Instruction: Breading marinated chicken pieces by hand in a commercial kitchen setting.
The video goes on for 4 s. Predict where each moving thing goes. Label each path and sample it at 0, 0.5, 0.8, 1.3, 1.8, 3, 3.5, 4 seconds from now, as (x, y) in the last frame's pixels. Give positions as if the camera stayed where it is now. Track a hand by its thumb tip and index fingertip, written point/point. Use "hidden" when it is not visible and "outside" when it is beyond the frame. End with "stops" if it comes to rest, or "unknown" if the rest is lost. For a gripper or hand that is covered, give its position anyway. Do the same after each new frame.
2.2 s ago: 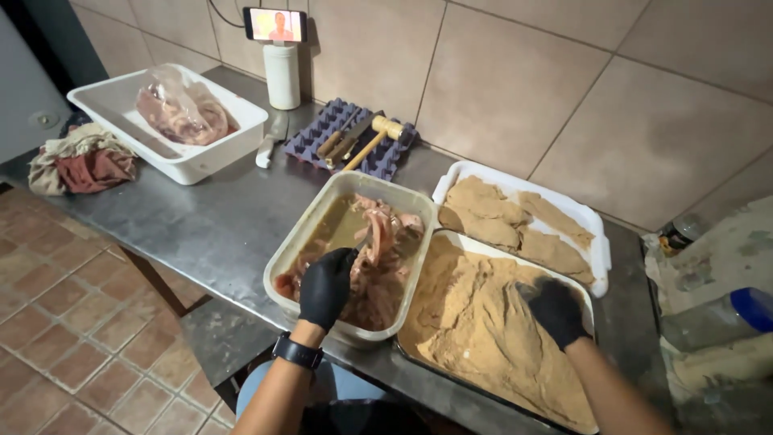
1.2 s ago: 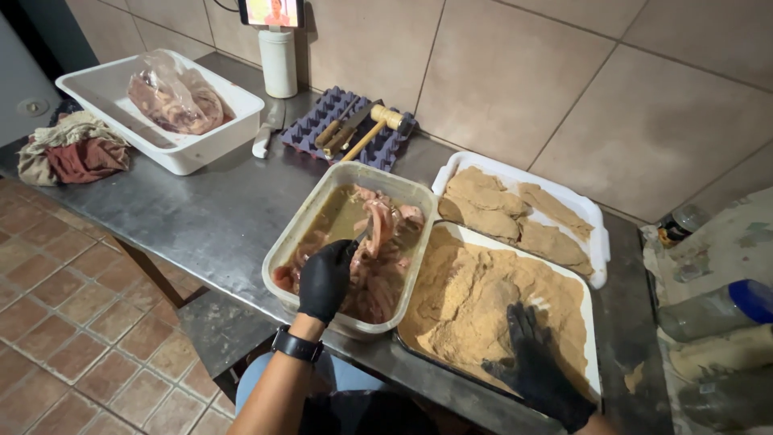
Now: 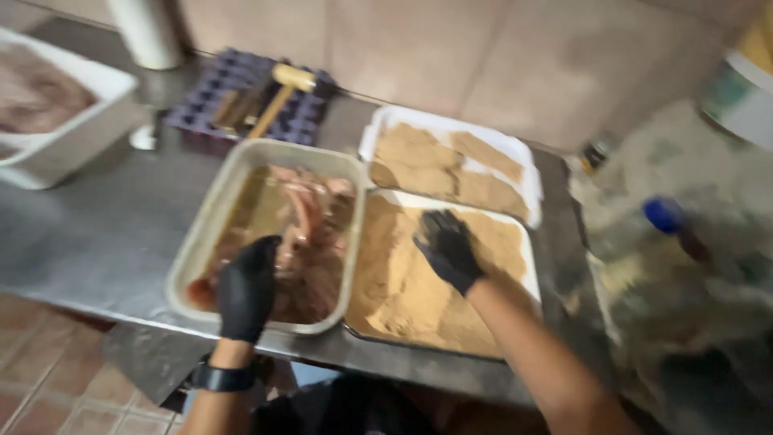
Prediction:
small breaded chicken cutlet: (425, 260) (433, 265) (439, 265) (447, 268) (468, 239) (441, 257) (427, 263) (437, 251)
right hand: (420, 241)/(421, 219) (404, 278)/(412, 232) (417, 260)/(419, 228) (444, 242)/(453, 234) (445, 249)/(457, 215) (415, 245)/(425, 218) (397, 266)/(410, 228) (435, 234)/(443, 220)

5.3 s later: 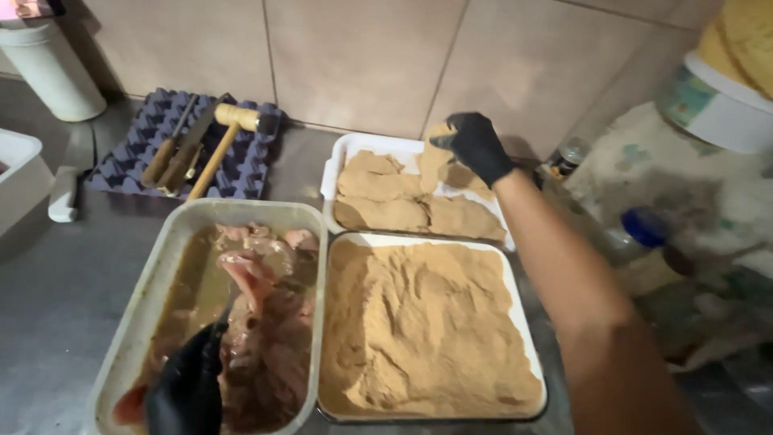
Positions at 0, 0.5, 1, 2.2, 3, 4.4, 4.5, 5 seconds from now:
metal fork: hidden hidden (223, 293) (232, 308) (225, 312) (231, 301) (229, 307) (225, 305)
small breaded chicken cutlet: (434, 157) (370, 153) stops
long breaded chicken cutlet: hidden hidden hidden (440, 241) (451, 302) (433, 287) (433, 284) (455, 273)
raw marinated chicken piece: hidden hidden (240, 260) (249, 281) (250, 285) (249, 279) stops
right hand: (428, 147)/(444, 138) (386, 152)/(389, 142) (400, 158)/(394, 153) (440, 265)/(442, 233) (364, 358)/(363, 324) (414, 290)/(419, 261) (427, 278)/(431, 257) (452, 273)/(462, 239)

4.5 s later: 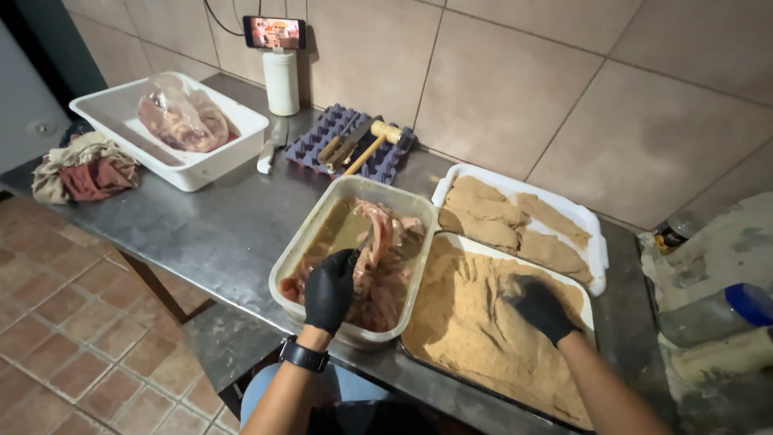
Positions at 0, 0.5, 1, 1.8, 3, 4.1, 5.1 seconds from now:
long breaded chicken cutlet: (507, 302) (533, 288) (491, 292) (491, 307) (495, 303) (492, 305) (496, 296)
right hand: (504, 294)/(512, 278) (531, 285)/(547, 262) (518, 312)/(528, 296) (480, 281)/(491, 258) (479, 287)/(493, 280) (511, 308)/(508, 281) (468, 285)/(488, 267)

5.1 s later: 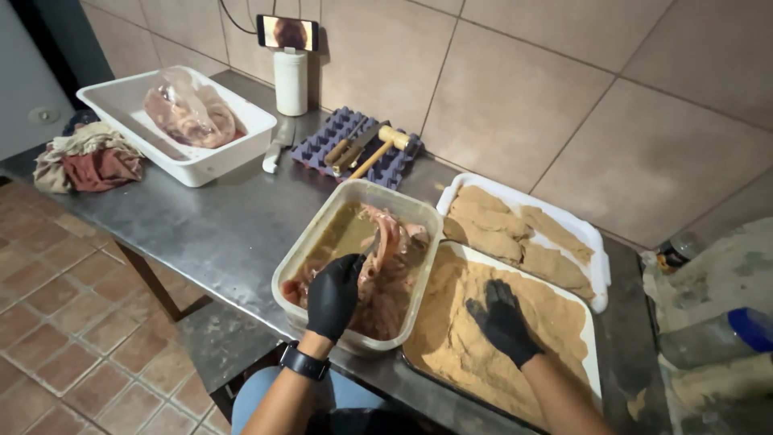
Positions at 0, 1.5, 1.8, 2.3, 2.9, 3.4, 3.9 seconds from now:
long breaded chicken cutlet: (495, 314) (503, 318) (512, 321) (527, 325) (513, 333) (521, 328) (549, 307)
right hand: (468, 301)/(487, 284) (449, 315)/(449, 284) (518, 318)/(514, 303) (496, 309)/(518, 294) (494, 324)/(503, 299) (521, 321)/(531, 313) (535, 308)/(547, 284)

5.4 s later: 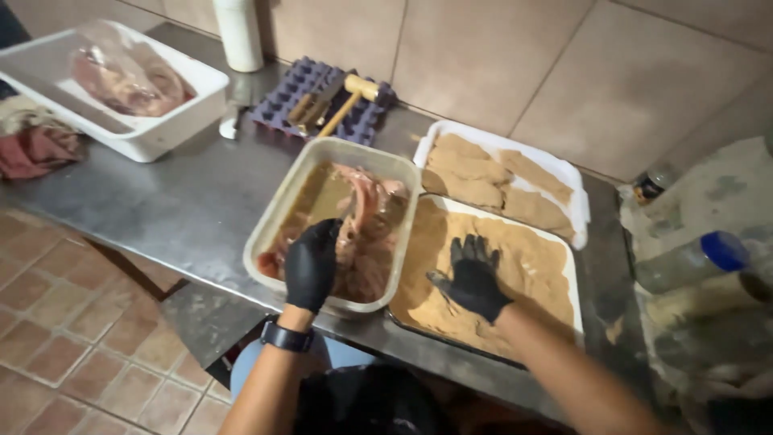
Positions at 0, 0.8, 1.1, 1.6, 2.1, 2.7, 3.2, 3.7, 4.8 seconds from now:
long breaded chicken cutlet: (473, 272) (478, 270) (472, 275) (478, 269) (503, 236) (465, 264) (479, 267) (478, 273) (558, 176)
right hand: (432, 272)/(456, 241) (445, 268)/(468, 237) (433, 280)/(453, 246) (482, 258)/(493, 249) (498, 227)/(515, 207) (491, 285)/(503, 263) (454, 252)/(466, 232) (450, 266)/(459, 237) (565, 161)/(573, 158)

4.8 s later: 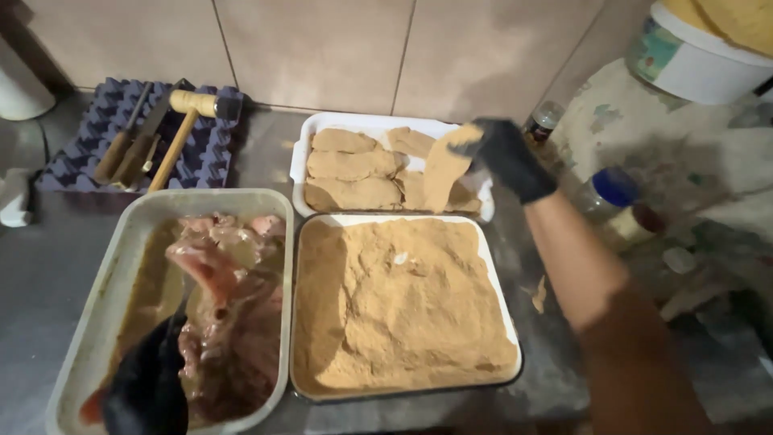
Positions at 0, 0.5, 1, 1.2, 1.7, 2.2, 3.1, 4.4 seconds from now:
metal fork: (185, 296) (180, 291) (175, 285) (173, 283) (173, 293) (181, 298) (355, 312) (333, 344)
long breaded chicken cutlet: (444, 167) (418, 108) (431, 139) stops
raw marinated chicken piece: (208, 268) (200, 260) (192, 252) (189, 248) (189, 262) (204, 262) (387, 303) (367, 332)
right hand: (445, 151)/(453, 143) (433, 93)/(449, 95) (445, 141)/(455, 133) (392, 161)/(389, 150) (335, 375)/(307, 332) (416, 315)/(406, 283) (439, 279)/(445, 261) (417, 244)/(421, 228)

